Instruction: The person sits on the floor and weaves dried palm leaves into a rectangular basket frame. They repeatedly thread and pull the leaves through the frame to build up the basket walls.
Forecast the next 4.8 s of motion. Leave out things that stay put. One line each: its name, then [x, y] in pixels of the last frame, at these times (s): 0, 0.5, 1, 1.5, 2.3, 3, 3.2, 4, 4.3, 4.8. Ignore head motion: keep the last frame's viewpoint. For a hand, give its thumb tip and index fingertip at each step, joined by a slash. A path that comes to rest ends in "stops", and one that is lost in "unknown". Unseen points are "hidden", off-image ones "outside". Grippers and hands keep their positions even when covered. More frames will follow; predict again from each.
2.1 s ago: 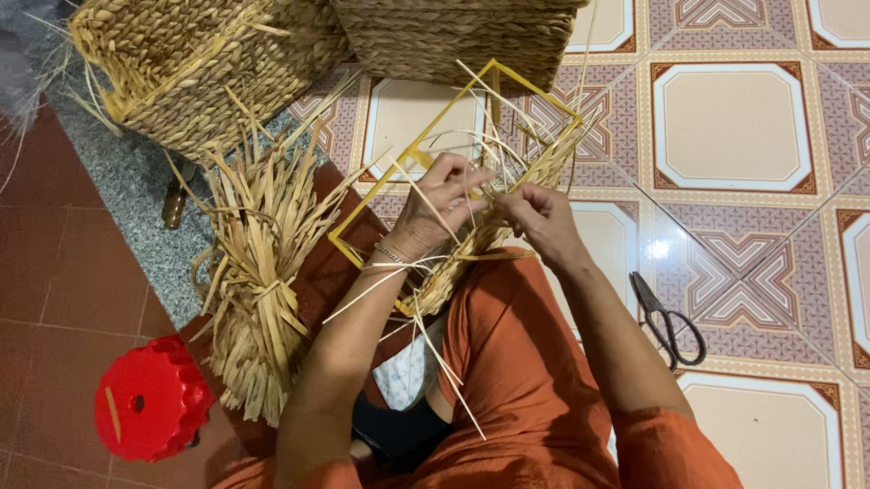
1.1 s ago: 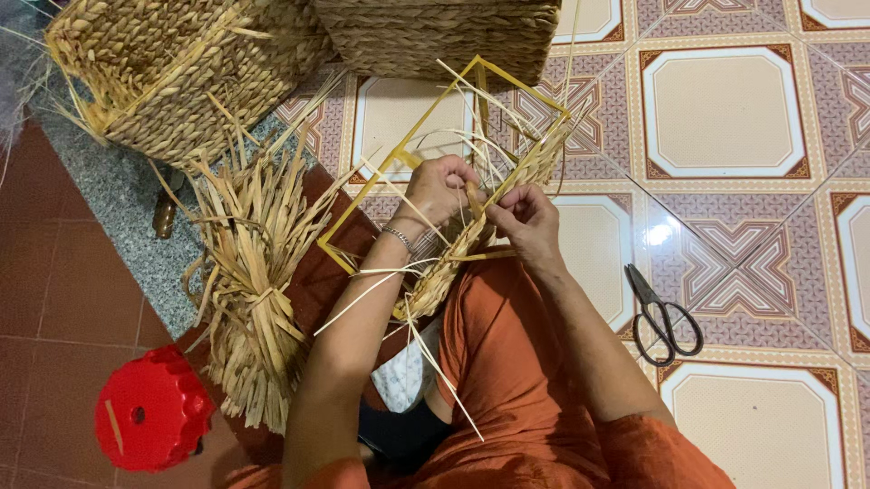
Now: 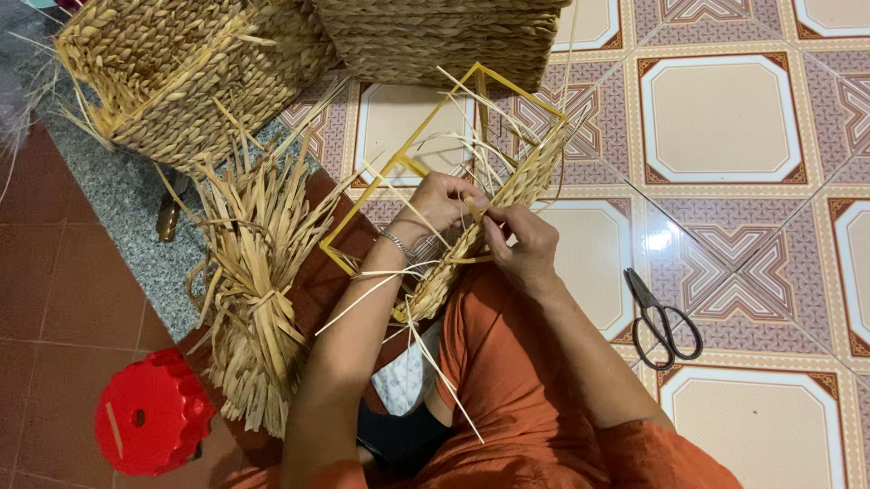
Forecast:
dried palm leaf strand: [476, 208] [482, 204] [503, 216] [493, 217] [491, 199] [487, 205] [487, 202] [481, 197] [482, 201] [485, 203]
left hand: [485, 203]/[486, 198] [480, 202]/[484, 192] [473, 211]/[485, 198] [484, 219]/[483, 213] [492, 203]/[495, 192] [475, 179]/[451, 148] [475, 184]/[478, 174] [477, 193]/[480, 182] [482, 203]/[485, 194] [484, 205]/[489, 197]
right hand: [488, 217]/[492, 213] [486, 217]/[492, 208] [522, 223]/[524, 224] [505, 226]/[512, 225] [525, 187]/[505, 197] [500, 213]/[509, 207] [500, 212]/[509, 206] [495, 213]/[506, 211] stops

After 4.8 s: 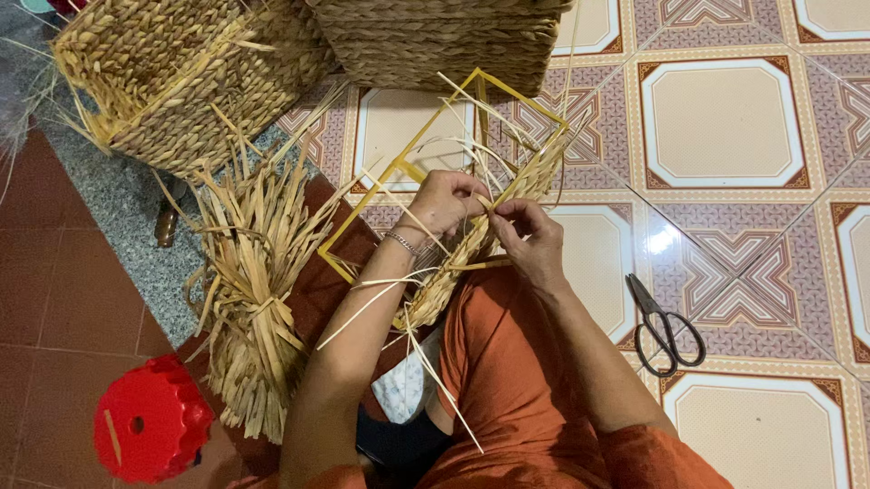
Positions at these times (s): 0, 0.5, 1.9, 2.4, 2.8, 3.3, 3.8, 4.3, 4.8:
left hand: [485, 206]/[489, 198] [482, 210]/[483, 203] [482, 221]/[482, 186] [479, 198]/[468, 177] [466, 198]/[482, 189] [472, 204]/[483, 196] [490, 197]/[493, 189] [487, 202]/[489, 192] [482, 208]/[483, 205]
right hand: [495, 218]/[501, 211] [512, 215]/[518, 219] [497, 214]/[495, 206] [509, 203]/[518, 197] [506, 207]/[517, 203] [504, 208]/[515, 206] [503, 207]/[512, 206] [503, 209]/[509, 205] [499, 216]/[503, 207]

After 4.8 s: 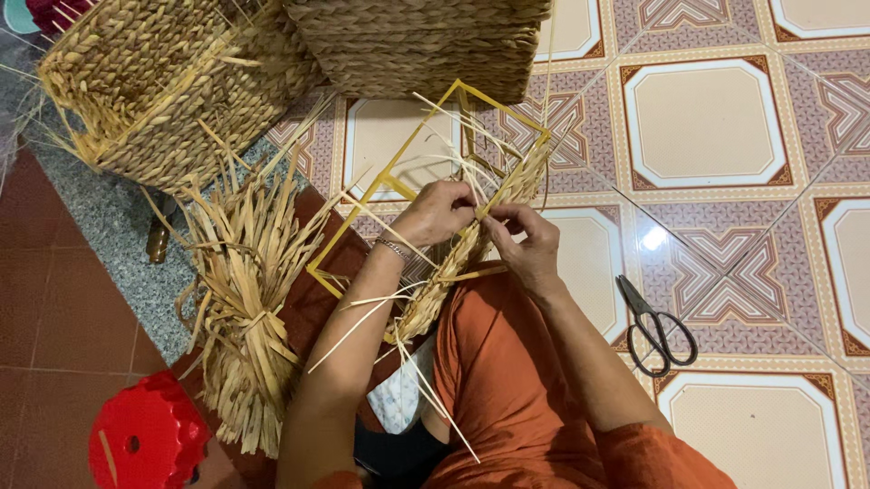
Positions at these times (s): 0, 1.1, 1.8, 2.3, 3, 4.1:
yellow wire basket frame, partly woven: [432, 205] [437, 205] [436, 205] [432, 206] [435, 205] [444, 191]
left hand: [474, 211]/[475, 208] [480, 198]/[485, 192] [473, 208]/[482, 195] [475, 205]/[482, 197] [475, 209]/[481, 202] [389, 346]/[375, 323]
right hand: [490, 219]/[495, 209] [501, 204]/[496, 195] [499, 212]/[506, 208] [493, 212]/[503, 209] [498, 213]/[503, 210] [553, 171]/[582, 126]

